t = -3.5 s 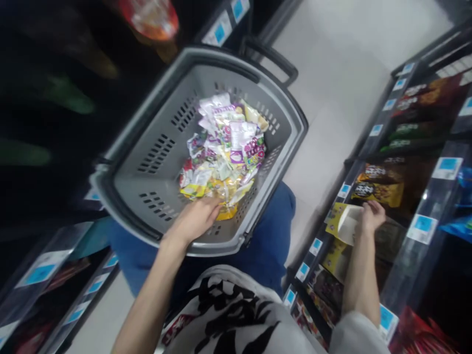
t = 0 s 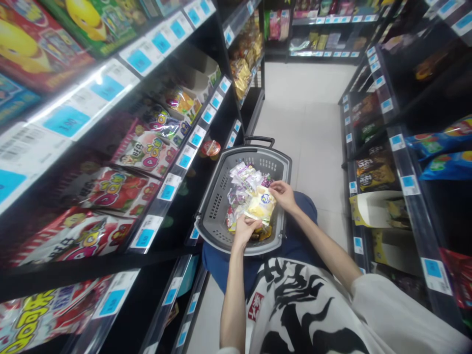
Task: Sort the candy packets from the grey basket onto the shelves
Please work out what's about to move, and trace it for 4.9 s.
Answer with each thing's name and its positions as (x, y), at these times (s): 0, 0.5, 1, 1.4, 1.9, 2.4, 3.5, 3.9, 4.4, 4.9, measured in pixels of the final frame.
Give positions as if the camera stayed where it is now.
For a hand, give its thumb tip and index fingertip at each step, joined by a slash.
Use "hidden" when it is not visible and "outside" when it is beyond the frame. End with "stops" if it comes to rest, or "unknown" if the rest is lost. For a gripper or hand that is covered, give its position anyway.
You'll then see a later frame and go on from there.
left hand: (264, 222)/(256, 214) (265, 222)/(258, 215) (263, 222)/(257, 218) (249, 218)/(253, 215) (257, 224)/(262, 219) (259, 223)/(264, 219) (253, 219)/(255, 216) (242, 212)/(244, 214) (249, 213)/(247, 216) (257, 218)/(257, 220)

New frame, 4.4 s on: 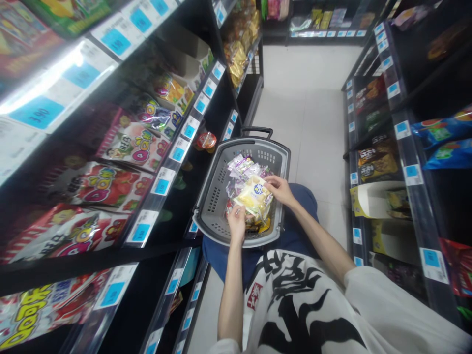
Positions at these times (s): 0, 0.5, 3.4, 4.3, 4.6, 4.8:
left hand: (246, 206)/(245, 210) (255, 211)/(255, 213) (265, 217)/(266, 219) (263, 223)/(261, 223) stops

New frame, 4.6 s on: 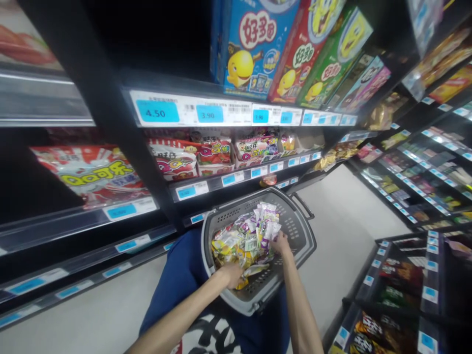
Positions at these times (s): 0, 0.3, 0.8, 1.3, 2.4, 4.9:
purple grape gummy packet: (268, 243) (271, 245) (270, 241) (257, 260) (245, 249) (204, 262)
right hand: (270, 242)/(278, 232) (275, 242)/(277, 237) (274, 229)/(277, 237) (275, 240)/(267, 246) (253, 263)/(254, 262) (203, 296)/(192, 291)

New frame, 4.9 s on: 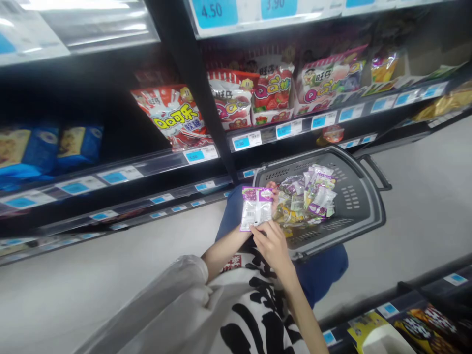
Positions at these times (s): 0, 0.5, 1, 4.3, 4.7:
purple grape gummy packet: (257, 208) (255, 207) (280, 200) hidden hidden
right hand: (257, 233)/(248, 227) (256, 232)/(248, 228) (293, 220)/(293, 219) unknown

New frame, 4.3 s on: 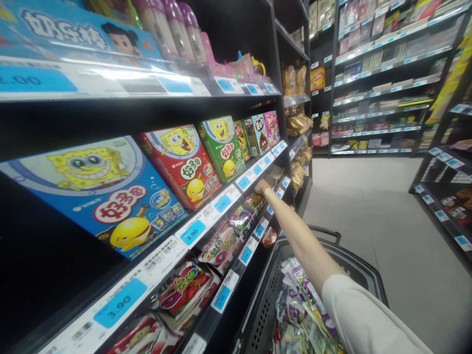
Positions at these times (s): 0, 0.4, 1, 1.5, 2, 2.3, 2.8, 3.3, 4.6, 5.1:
purple grape gummy packet: (325, 299) (325, 299) (327, 299) (318, 289) outside outside outside outside outside outside

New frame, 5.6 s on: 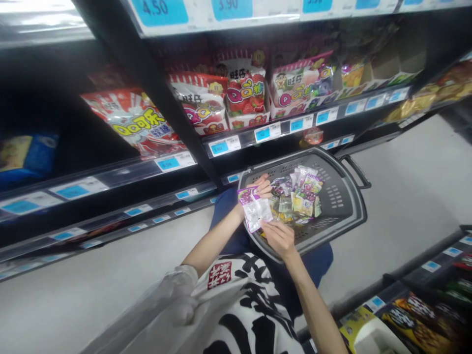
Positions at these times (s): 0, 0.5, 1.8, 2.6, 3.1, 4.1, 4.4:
purple grape gummy packet: (256, 208) (279, 192) (284, 202) (430, 65) hidden hidden hidden
right hand: (266, 229)/(259, 227) (290, 211)/(299, 211) (280, 210)/(293, 193) (405, 64)/(451, 56) (379, 67)/(408, 52) unknown

